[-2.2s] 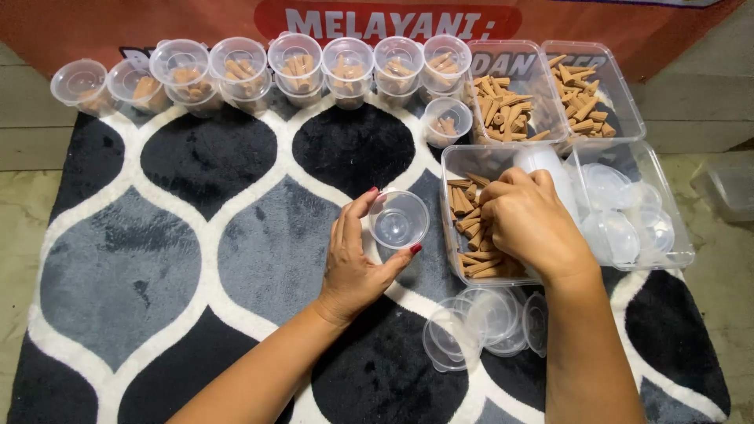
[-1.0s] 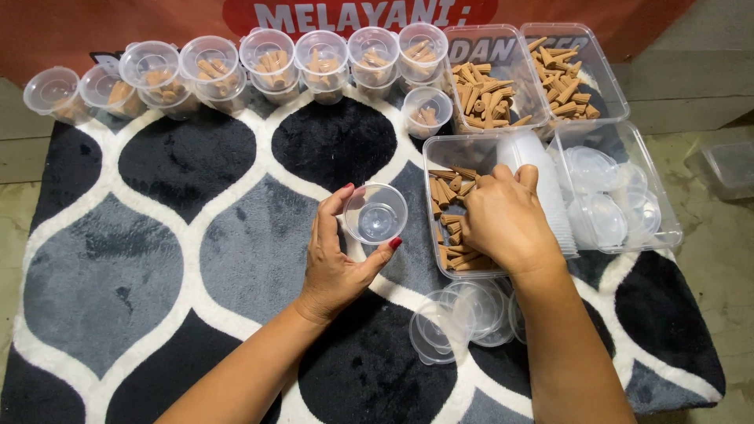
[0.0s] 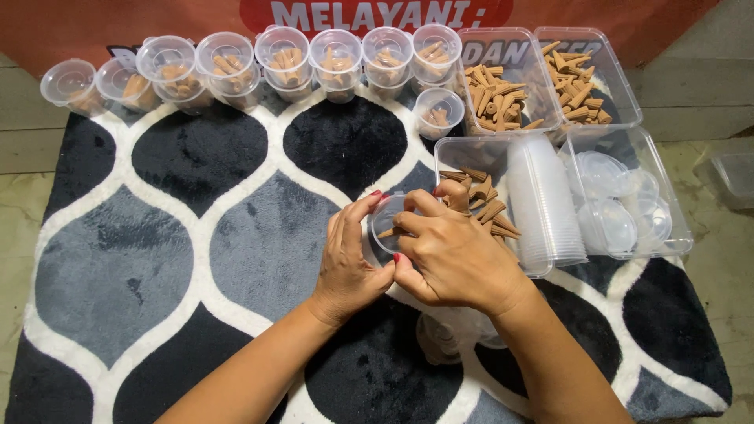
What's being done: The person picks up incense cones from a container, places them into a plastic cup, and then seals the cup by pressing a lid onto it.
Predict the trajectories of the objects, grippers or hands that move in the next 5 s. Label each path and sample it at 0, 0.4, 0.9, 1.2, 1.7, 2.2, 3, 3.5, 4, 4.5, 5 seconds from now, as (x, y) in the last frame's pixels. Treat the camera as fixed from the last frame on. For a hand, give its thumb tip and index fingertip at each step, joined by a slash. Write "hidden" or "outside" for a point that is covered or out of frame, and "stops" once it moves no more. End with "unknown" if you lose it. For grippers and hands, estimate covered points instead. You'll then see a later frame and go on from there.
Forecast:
clear plastic cup: (389, 226) (397, 220) (397, 220) (398, 222) (404, 231) (391, 232) (401, 226) (402, 227) (405, 231) (399, 233) (405, 231)
brown incense cone: (388, 233) (394, 236) (394, 234) (395, 237) (400, 240) (391, 241) (399, 238) stops
brown incense cone: hidden hidden hidden hidden (412, 225) (390, 229) (398, 229) stops
brown incense cone: hidden hidden hidden hidden hidden hidden hidden (458, 215) (425, 211) (398, 222) (400, 224)
left hand: (396, 254)/(375, 198) (412, 251)/(371, 193) (413, 253)/(371, 190) (412, 254)/(373, 190) (412, 254)/(384, 200) (403, 258)/(382, 201) (413, 256)/(377, 192) (415, 257)/(379, 195) (416, 257)/(383, 200) (411, 261)/(386, 199) (419, 260)/(382, 197)
right hand: (396, 257)/(417, 256) (484, 211)/(470, 224) (470, 228)/(467, 242) (472, 229)/(472, 240) (442, 242)/(419, 247) (404, 249)/(418, 252) (477, 222)/(475, 230) (475, 217)/(478, 225) (429, 210)/(437, 211) (411, 225)/(419, 232) (465, 189)/(464, 198)

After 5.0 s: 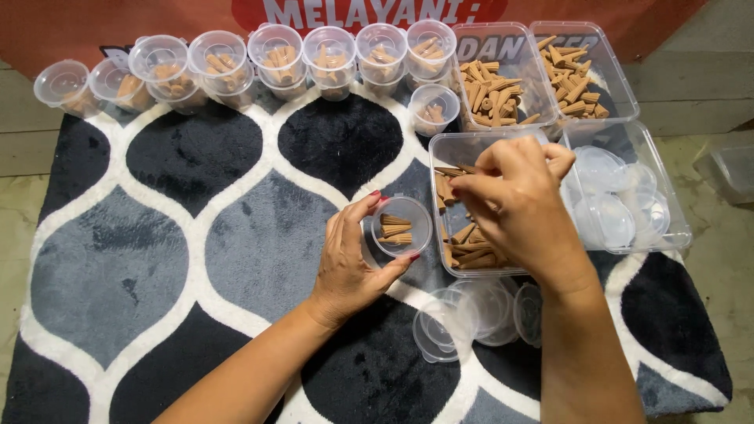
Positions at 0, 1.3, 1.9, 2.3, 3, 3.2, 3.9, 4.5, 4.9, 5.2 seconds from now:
clear plastic cup: (401, 227) (393, 229) (402, 228) (402, 228) (400, 230) (392, 231) (396, 225) (390, 222) (368, 207) (332, 185)
clear round plastic lid: (447, 320) (447, 320) (447, 320) (447, 320) (447, 320) (447, 320) (447, 320) (439, 324) (393, 310) (372, 308)
brown incense cone: hidden (390, 225) (396, 228) (396, 228) (396, 231) (391, 234) (392, 228) (385, 226) (363, 213) (331, 191)
brown incense cone: hidden hidden hidden hidden (408, 215) (393, 221) (395, 217) (386, 215) (362, 201) (329, 180)
left hand: (415, 256)/(377, 194) (417, 256)/(377, 199) (416, 256)/(378, 198) (415, 258)/(377, 194) (413, 258)/(379, 201) (416, 257)/(378, 201) (411, 253)/(371, 195) (405, 251)/(364, 194) (387, 234)/(338, 177) (357, 209)/(299, 160)
right hand: (460, 185)/(459, 193) (402, 218)/(414, 232) (497, 186)/(488, 193) (494, 197)/(484, 197) (412, 213)/(423, 226) (399, 220)/(418, 232) (413, 228)/(419, 237) (461, 354)/(430, 328) (423, 320)/(419, 318) (380, 322)/(395, 318)

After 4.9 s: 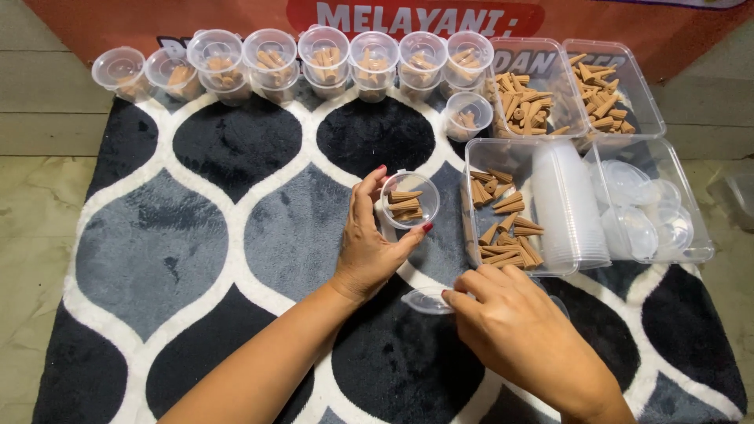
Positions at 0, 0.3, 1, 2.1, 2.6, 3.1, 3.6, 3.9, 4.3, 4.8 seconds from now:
clear plastic cup: (409, 201) (376, 178) (386, 195) (390, 203) (397, 206) (397, 207) (398, 205) (407, 195) (398, 206) (403, 195)
clear round plastic lid: (429, 300) (407, 297) (385, 190) (389, 200) (396, 202) (397, 203) (398, 203) (408, 192) (397, 203) (403, 191)
brown incense cone: (404, 206) (374, 184) hidden hidden hidden hidden hidden hidden hidden hidden
brown incense cone: (404, 196) (374, 174) hidden hidden hidden hidden hidden hidden hidden hidden
left hand: (425, 228)/(384, 171) (396, 204)/(347, 153) (403, 204)/(369, 170) (381, 193)/(383, 167) (396, 198)/(383, 177) (398, 198)/(384, 176) (398, 198)/(385, 178) (401, 207)/(374, 184) (382, 198)/(380, 184) (384, 205)/(373, 186)
right hand: (459, 311)/(454, 308) (415, 312)/(430, 308) (394, 228)/(389, 196) (411, 210)/(406, 186) (411, 200)/(411, 175) (411, 200)/(413, 176) (411, 198)/(413, 178) (418, 193)/(422, 182) (405, 208)/(420, 189) (411, 200)/(425, 188)

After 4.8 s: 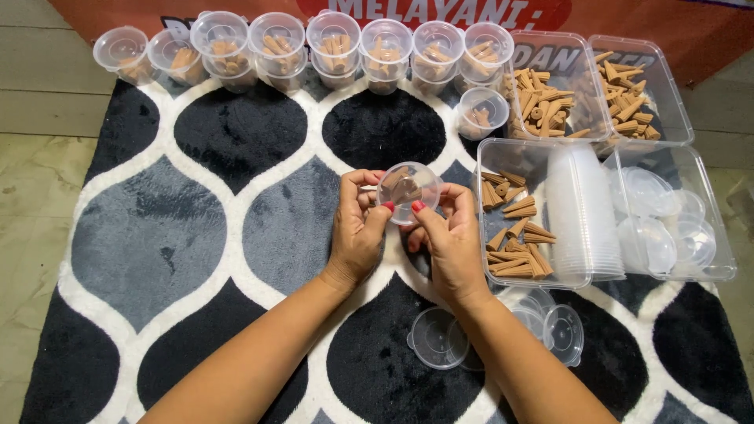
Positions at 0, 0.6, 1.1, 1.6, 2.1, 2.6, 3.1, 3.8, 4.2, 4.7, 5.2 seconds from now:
clear round plastic lid: (409, 192) (411, 191) (406, 196) (400, 205) (409, 191) (411, 186) (411, 187) (412, 185) (404, 198) (405, 193) (408, 191)
left hand: (388, 206)/(377, 185) (397, 212)/(378, 182) (382, 199)/(378, 177) (377, 202)/(377, 188) (393, 208)/(377, 189) (398, 207)/(381, 180) (396, 203)/(379, 178) (389, 202)/(377, 179) (375, 192)/(382, 177) (377, 198)/(373, 181) (402, 218)/(381, 185)

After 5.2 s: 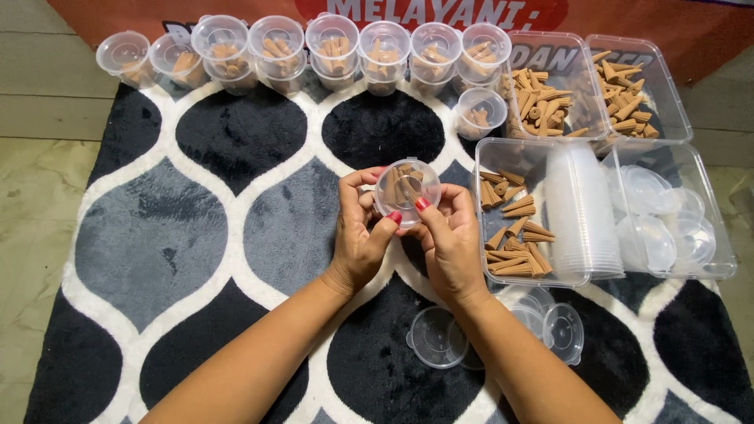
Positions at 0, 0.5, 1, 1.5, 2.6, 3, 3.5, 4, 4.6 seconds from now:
clear round plastic lid: (406, 191) (404, 207) (397, 204) (399, 183) (393, 188) (399, 184) (397, 184) (401, 186) (404, 189)
left hand: (400, 217)/(379, 185) (379, 206)/(390, 184) (369, 198)/(386, 172) (370, 191)/(369, 177) (359, 176)/(373, 170) (375, 195)/(369, 171) (374, 197)/(367, 175) (375, 200)/(371, 177) (380, 205)/(373, 175)
right hand: (421, 195)/(430, 187) (430, 194)/(425, 193) (428, 193)/(423, 195) (423, 194)/(422, 186) (408, 204)/(415, 197) (405, 203)/(421, 189) (416, 199)/(421, 190) (420, 194)/(424, 192) (422, 196)/(428, 192)

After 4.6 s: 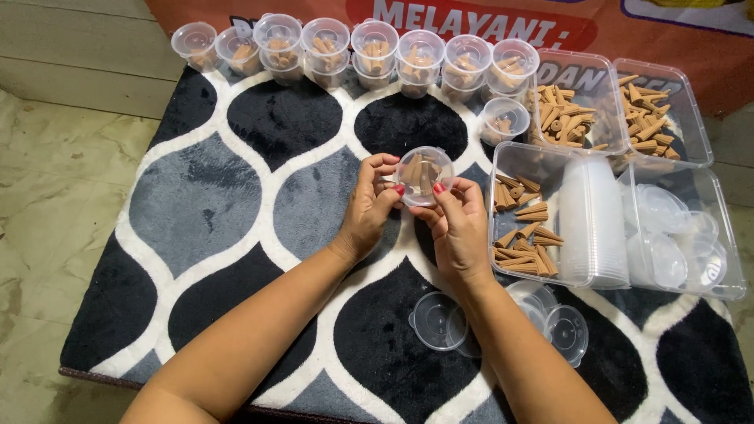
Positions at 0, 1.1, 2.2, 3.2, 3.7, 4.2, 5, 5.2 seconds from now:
clear plastic cup: (423, 178) (417, 188) (415, 185) (411, 194) (416, 191) (415, 187) (419, 195) (418, 184)
clear round plastic lid: (423, 175) (416, 185) (415, 183) (411, 192) (416, 188) (415, 185) (419, 192) (418, 181)
left hand: (399, 188)/(396, 161) (394, 176)/(406, 160) (411, 203)/(403, 160) (402, 185)/(406, 169) (399, 191)/(398, 170) (405, 195)/(396, 169) (403, 189)/(404, 170) (406, 196)/(395, 163)
right hand: (438, 182)/(444, 181) (430, 187)/(440, 181) (424, 190)/(437, 178) (411, 206)/(433, 192) (420, 195)/(437, 186) (424, 188)/(436, 184) (424, 193)/(439, 186) (427, 188)/(439, 182)

